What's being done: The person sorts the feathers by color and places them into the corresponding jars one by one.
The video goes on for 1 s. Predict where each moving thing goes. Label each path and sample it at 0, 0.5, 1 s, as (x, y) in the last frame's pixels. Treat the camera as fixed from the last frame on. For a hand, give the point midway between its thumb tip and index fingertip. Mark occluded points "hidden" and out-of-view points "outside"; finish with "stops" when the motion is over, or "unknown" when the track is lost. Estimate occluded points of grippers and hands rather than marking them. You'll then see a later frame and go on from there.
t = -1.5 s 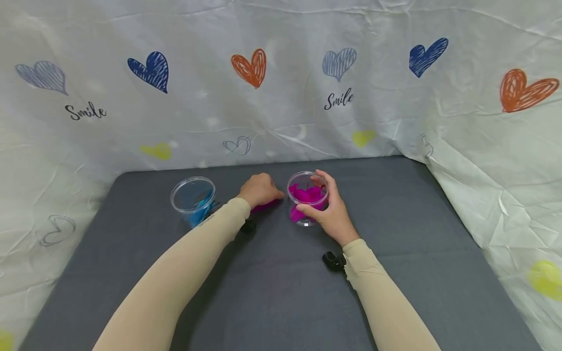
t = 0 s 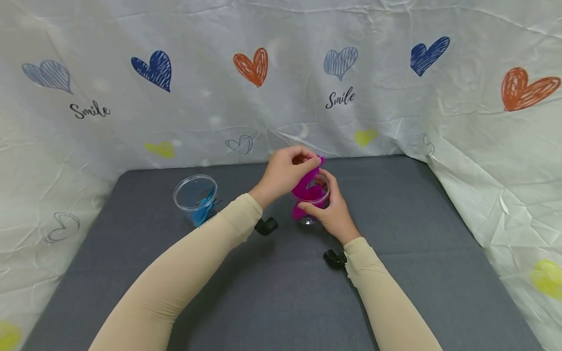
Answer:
magenta feather: (306, 179) (308, 188) (311, 193)
left hand: (301, 162) (296, 174) (296, 184)

